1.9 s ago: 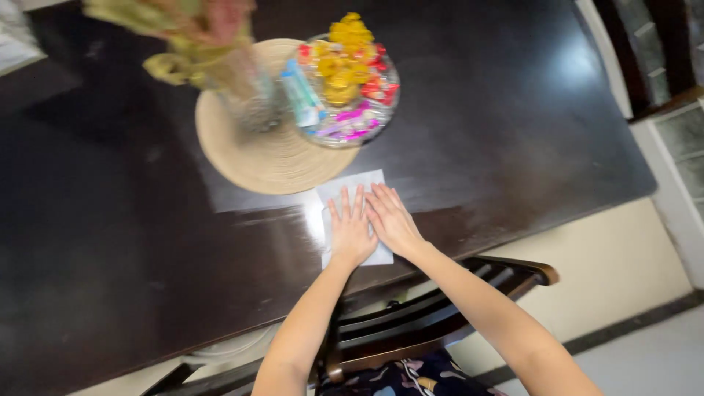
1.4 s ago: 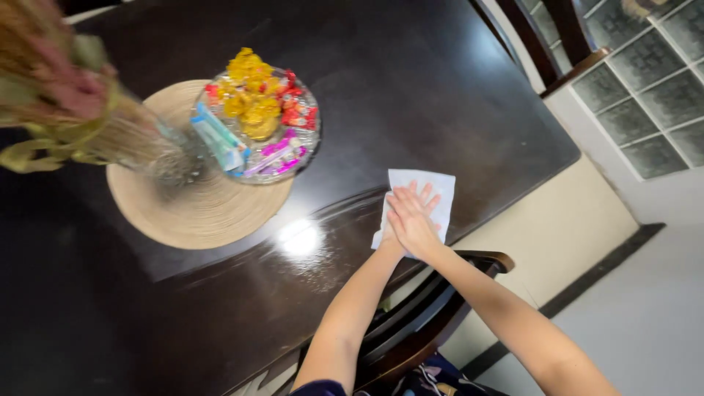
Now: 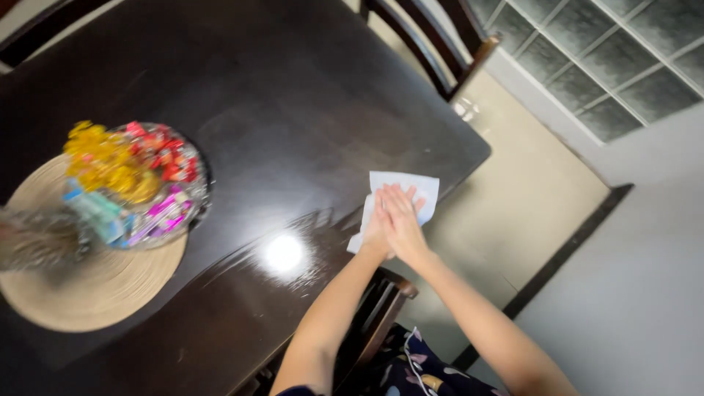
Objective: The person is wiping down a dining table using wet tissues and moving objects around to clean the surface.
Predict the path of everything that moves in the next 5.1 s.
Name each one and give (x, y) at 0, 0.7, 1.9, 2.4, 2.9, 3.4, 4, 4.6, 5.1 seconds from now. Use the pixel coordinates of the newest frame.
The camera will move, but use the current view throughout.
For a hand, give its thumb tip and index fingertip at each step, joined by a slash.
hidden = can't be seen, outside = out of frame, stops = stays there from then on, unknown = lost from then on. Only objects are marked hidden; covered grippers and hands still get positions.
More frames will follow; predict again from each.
white wet tissue: (396, 209) (252, 312) (396, 178) (237, 246) (367, 155) (412, 176) (400, 188) stops
round glass candy tray with gold ornament: (137, 187) (137, 187) (137, 187) (137, 187) (137, 187) (137, 187) (149, 181) (195, 148) (274, 82)
left hand: (413, 229)/(422, 196) (283, 320)/(276, 286) (413, 183)/(400, 156) (265, 232)/(236, 214) (396, 153)/(384, 122) (429, 192)/(421, 164) (148, 243)/(132, 255) (196, 198)/(186, 196) (262, 132)/(230, 124)
right hand: (381, 212)/(380, 191) (298, 259)/(297, 237) (385, 163)/(377, 147) (305, 206)/(299, 188) (397, 154)/(392, 138) (357, 169)/(351, 153) (205, 180)/(214, 167) (253, 156)/(244, 145) (324, 100)/(318, 91)

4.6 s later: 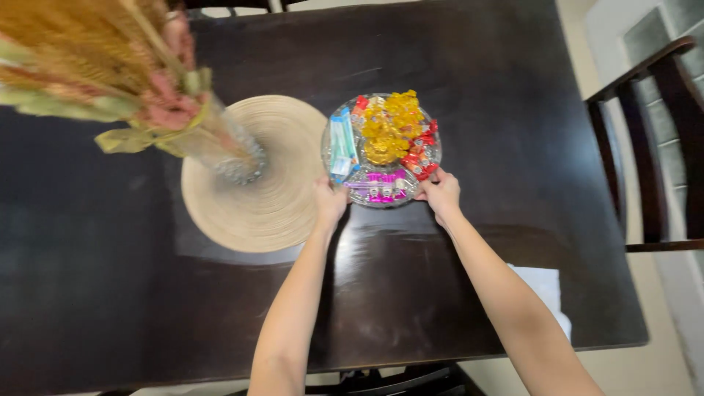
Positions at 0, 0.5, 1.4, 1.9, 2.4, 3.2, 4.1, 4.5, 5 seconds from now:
round glass candy tray with gold ornament: (382, 151) (480, 137) (494, 133) stops
glass vase of dried flowers: (211, 139) (211, 139) (214, 139) (295, 105) (391, 88) (403, 92) stops
round woven placemat: (261, 174) (261, 174) (261, 174) (261, 174) (261, 174) (268, 183) outside outside outside
left hand: (348, 185)/(339, 176) (433, 165)/(412, 144) (231, 147)/(164, 132) (305, 123)/(268, 97) (405, 101)/(362, 61) (302, 192)/(305, 177) outside outside outside
right hand: (420, 186)/(419, 172) (510, 177)/(510, 165) (220, 162)/(233, 97) (283, 130)/(314, 72) (382, 104)/(421, 54) (422, 180)/(432, 160) outside outside outside

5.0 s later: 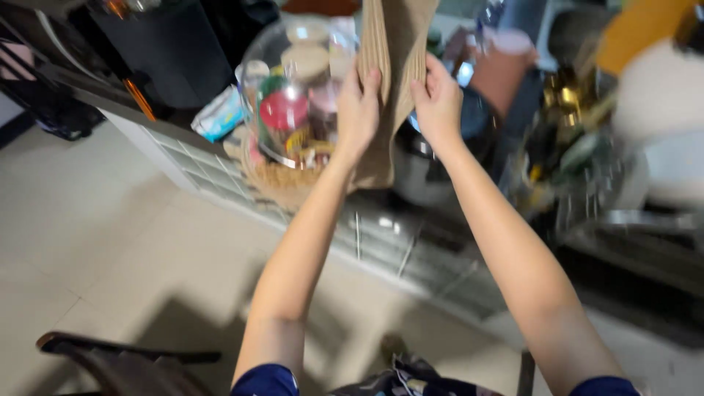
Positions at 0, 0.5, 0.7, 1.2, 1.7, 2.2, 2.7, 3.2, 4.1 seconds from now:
left hand: (373, 69)/(359, 51) (390, 72)/(385, 78) (387, 90)/(383, 93) (353, 100)/(364, 98) (170, 272)/(165, 258) outside outside outside outside
right hand: (412, 82)/(419, 54) (409, 55)/(406, 58) (399, 72)/(423, 51) (386, 88)/(392, 59) (165, 288)/(144, 284) outside outside outside outside

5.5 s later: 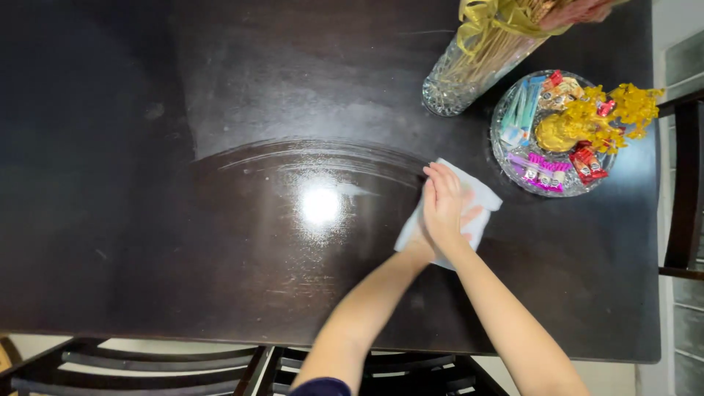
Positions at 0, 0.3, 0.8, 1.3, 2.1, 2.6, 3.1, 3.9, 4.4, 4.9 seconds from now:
white wet tissue: (451, 215) (300, 182) (300, 199) (282, 191) (271, 182) (213, 133) (358, 185) (319, 63) (247, 134) (286, 31)
left hand: (472, 236)/(469, 200) (324, 179)/(318, 154) (322, 191)/(305, 166) (310, 181)/(291, 155) (307, 179)/(287, 150) (245, 128)/(213, 107) (382, 204)/(380, 175) (351, 84)/(340, 52) (280, 151)/(266, 122) (310, 51)/(298, 22)
right hand: (430, 184)/(427, 171) (385, 179)/(381, 168) (368, 188)/(371, 165) (370, 189)/(372, 164) (370, 178)/(372, 161) (379, 157)/(388, 138) (402, 146)/(410, 128) (363, 128)/(383, 99) (370, 136)/(384, 107) (364, 131)/(384, 99)

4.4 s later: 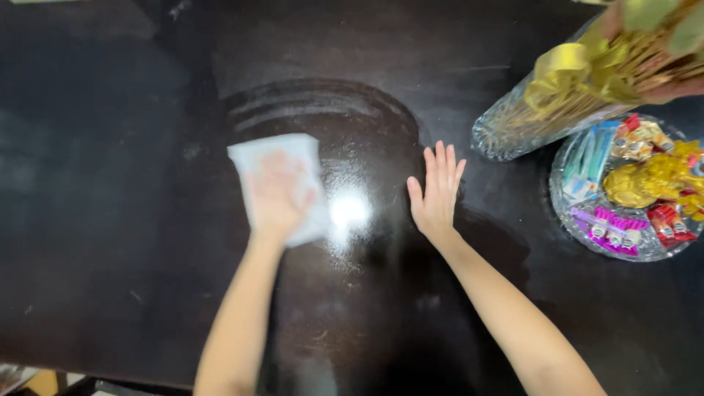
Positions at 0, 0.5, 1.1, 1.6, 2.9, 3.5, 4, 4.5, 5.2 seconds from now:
white wet tissue: (279, 189) (320, 83) (287, 159) (341, 87) (177, 154) (335, 163) (452, 185) (587, 315) (611, 333)
round glass candy tray with gold ornament: (627, 187) (627, 187) (627, 187) (627, 187) (627, 187) (627, 187) (627, 187) (627, 187) (627, 209)
left hand: (313, 193)/(299, 161) (348, 85)/(337, 55) (317, 161)/(306, 131) (367, 93)/(360, 60) (212, 143)/(187, 120) (366, 168)/(357, 132) (476, 194)/(473, 157) (593, 315)/(599, 277) (558, 229)/(555, 206)
right hand: (410, 182)/(428, 152) (404, 177)/(428, 143) (407, 184)/(428, 152) (401, 182)/(426, 148) (381, 130)/(394, 96) (388, 125)/(397, 95) (508, 197)/(504, 190) (683, 241)/outside (667, 253)/(672, 231)

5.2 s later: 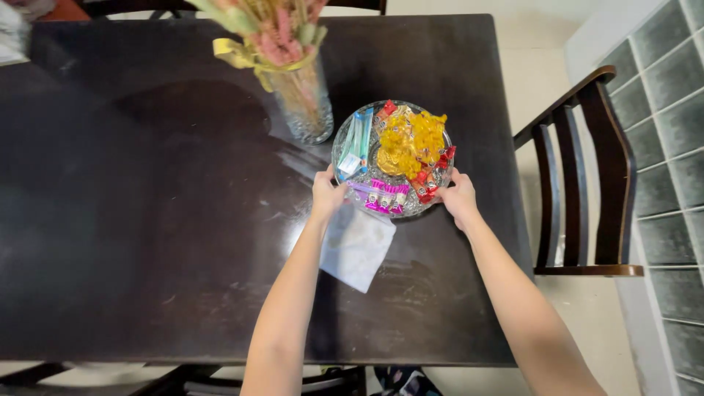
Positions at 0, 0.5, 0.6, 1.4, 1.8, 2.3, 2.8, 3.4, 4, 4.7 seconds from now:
white wet tissue: (356, 245) (356, 245) (356, 245) (356, 245) (379, 263) (470, 256) (483, 155) (488, 320) (472, 231) (453, 43)
round glass candy tray with gold ornament: (393, 160) (280, 221) (258, 237) (218, 263) stops
left hand: (349, 182)/(346, 166) (238, 259)/(231, 237) (215, 276)/(211, 254) (273, 274)/(281, 254) (409, 271)/(390, 241) (494, 259)/(471, 230) (501, 166)/(487, 139) (494, 300)/(464, 303) (472, 213)/(446, 219) (457, 32)/(431, 30)
right hand: (435, 191)/(438, 174) (332, 240)/(335, 219) (309, 252)/(309, 232) (328, 277)/(330, 252) (417, 323)/(404, 306) (490, 240)/(480, 228) (508, 172)/(498, 157) (509, 268)/(485, 261) (471, 150)/(451, 143) (454, 31)/(437, 28)

